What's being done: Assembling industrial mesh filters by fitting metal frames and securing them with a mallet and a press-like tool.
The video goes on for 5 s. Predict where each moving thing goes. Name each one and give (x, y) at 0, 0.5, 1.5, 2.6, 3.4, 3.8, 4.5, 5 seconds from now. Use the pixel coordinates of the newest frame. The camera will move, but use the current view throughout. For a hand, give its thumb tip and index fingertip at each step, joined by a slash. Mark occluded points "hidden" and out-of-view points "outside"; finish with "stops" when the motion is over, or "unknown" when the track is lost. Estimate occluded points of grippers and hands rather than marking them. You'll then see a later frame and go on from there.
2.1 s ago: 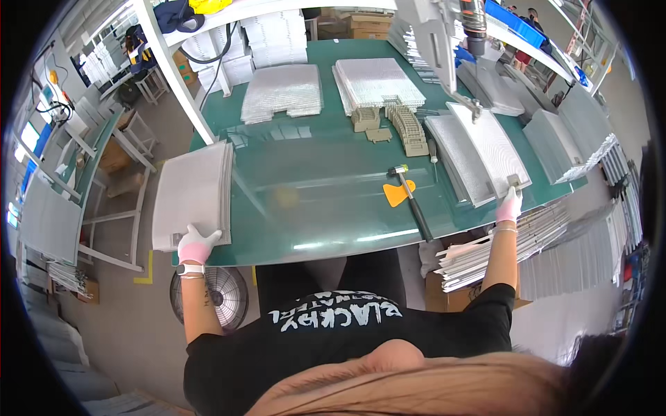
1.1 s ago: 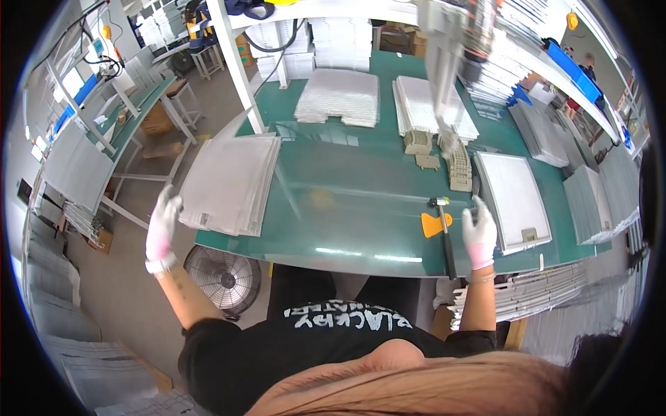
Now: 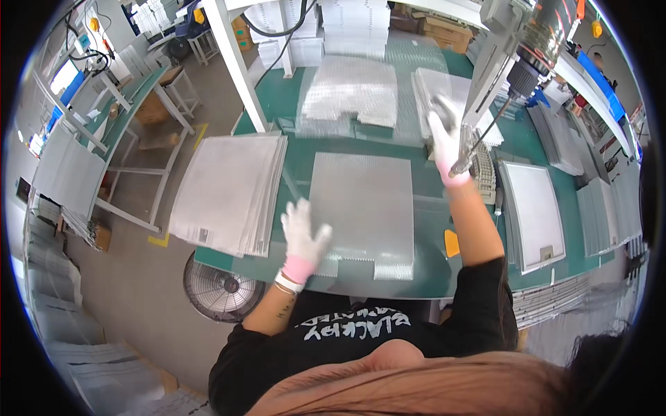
coarse see-through notched mesh sheet: (369, 88) (364, 212) stops
left hand: (330, 227)/(303, 202) (321, 245)/(301, 218) (319, 243)/(300, 218) (312, 241)/(303, 221) (313, 240)/(300, 218) (315, 248)/(316, 226) (322, 266)/(316, 226) (321, 266)/(316, 226)
right hand: (430, 116)/(437, 98) (406, 258)/(412, 242) (403, 256)/(410, 237) (401, 253)/(408, 235) (400, 255)/(407, 239) (403, 258)/(410, 236) (423, 251)/(426, 227) (408, 262)/(420, 235)

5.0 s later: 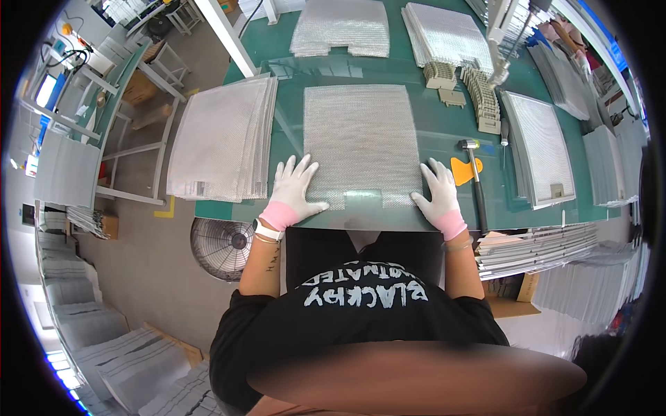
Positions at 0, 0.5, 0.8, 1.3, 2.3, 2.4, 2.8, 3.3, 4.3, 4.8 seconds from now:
coarse see-through notched mesh sheet: (360, 145) (360, 144) (362, 144) (361, 144) (360, 144) (361, 142) (362, 131) (416, 150) (499, 142) (482, 154)
fine notched mesh sheet: (216, 138) (216, 138) (216, 138) (216, 138) (216, 138) (216, 138) (216, 138) (214, 147) (363, 141) (360, 144)
left hand: (324, 205)/(315, 163) (309, 191)/(316, 164) (308, 190)/(316, 163) (309, 189)/(312, 158) (309, 190)/(320, 167) (310, 188)/(318, 163) (313, 192)/(316, 166) (183, 165)/(163, 164) (313, 179)/(309, 163) (306, 182)/(297, 163)
right hand: (415, 195)/(425, 165) (415, 195)/(415, 169) (416, 195)/(413, 172) (415, 195)/(413, 172) (416, 194)/(413, 171) (417, 194)/(415, 171) (427, 187)/(439, 160) (479, 184)/(489, 162) (515, 205)/(523, 186) (512, 208)/(519, 191)

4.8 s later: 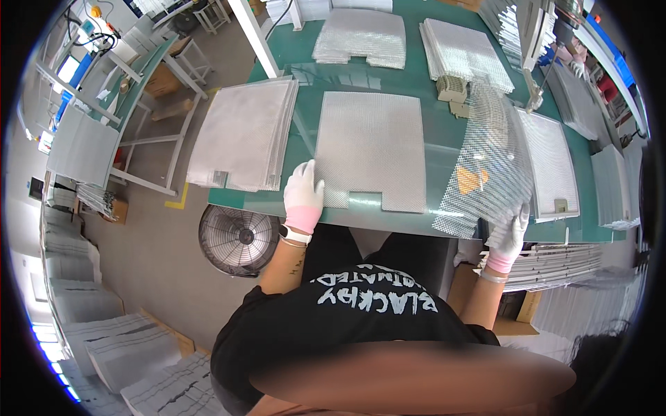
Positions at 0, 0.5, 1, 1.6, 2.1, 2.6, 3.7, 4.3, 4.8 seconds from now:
coarse see-through notched mesh sheet: (488, 166) (515, 167) (499, 165) (380, 142) (370, 150) stops
left hand: (317, 180)/(311, 162) (313, 189)/(309, 168) (304, 187)/(304, 169) (326, 184)/(309, 156) (328, 177)/(310, 147) (324, 178)/(314, 152) (325, 177)/(311, 153) (317, 173)/(310, 151) (315, 177)/(311, 156)
right hand: (515, 220)/(523, 204) (533, 227)/(540, 212) (526, 222)/(533, 206) (440, 189)/(442, 169) (409, 187)/(417, 163) stops

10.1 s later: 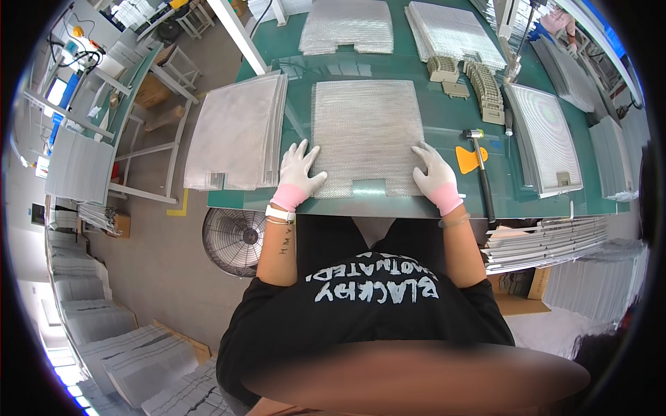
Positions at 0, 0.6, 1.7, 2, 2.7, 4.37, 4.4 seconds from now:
coarse see-through notched mesh sheet: (368, 136) (362, 115) (505, 156) (516, 151) (511, 156) stops
fine notched mesh sheet: (231, 131) (231, 131) (232, 137) (212, 141) (371, 125) (377, 141) (378, 140)
left hand: (324, 175)/(317, 146) (311, 171)/(295, 138) (262, 181)/(225, 171) (208, 167)/(194, 151) (344, 214)/(348, 197) (333, 184)/(319, 163) (331, 181)/(320, 163)
right hand: (418, 169)/(415, 147) (429, 167)/(430, 142) (541, 198)/(547, 186) (542, 195)/(553, 182) (431, 166)/(436, 139) (434, 171)/(444, 147) (433, 172)/(444, 147)

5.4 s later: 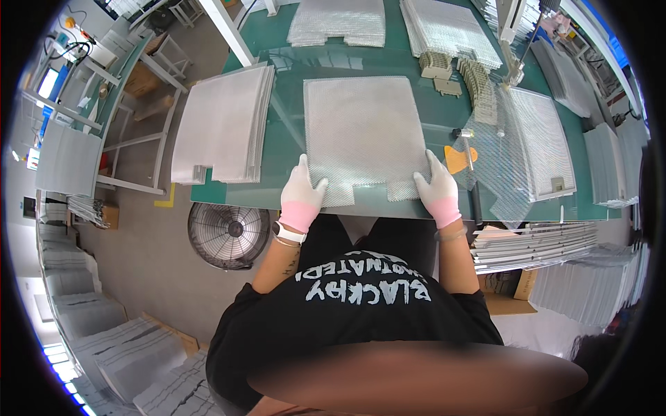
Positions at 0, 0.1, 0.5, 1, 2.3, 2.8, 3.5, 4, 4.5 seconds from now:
fine notched mesh sheet: (365, 137) (364, 137) (365, 139) (366, 139) (360, 129) (362, 132) (363, 127) (351, 128) (231, 117)
left hand: (325, 180)/(301, 154) (325, 180)/(301, 156) (315, 177)/(305, 159) (314, 176)/(306, 159) (312, 161)/(299, 140) (317, 166)/(298, 144) (324, 172)/(310, 147) (288, 171)/(283, 148) (211, 185)/(205, 170)
right hand: (417, 174)/(430, 151) (417, 173)/(430, 151) (415, 173)/(428, 149) (418, 174)/(428, 154) (418, 169)/(432, 148) (414, 165)/(432, 142) (404, 175)/(422, 150) (428, 167)/(437, 140) (401, 175)/(426, 136)

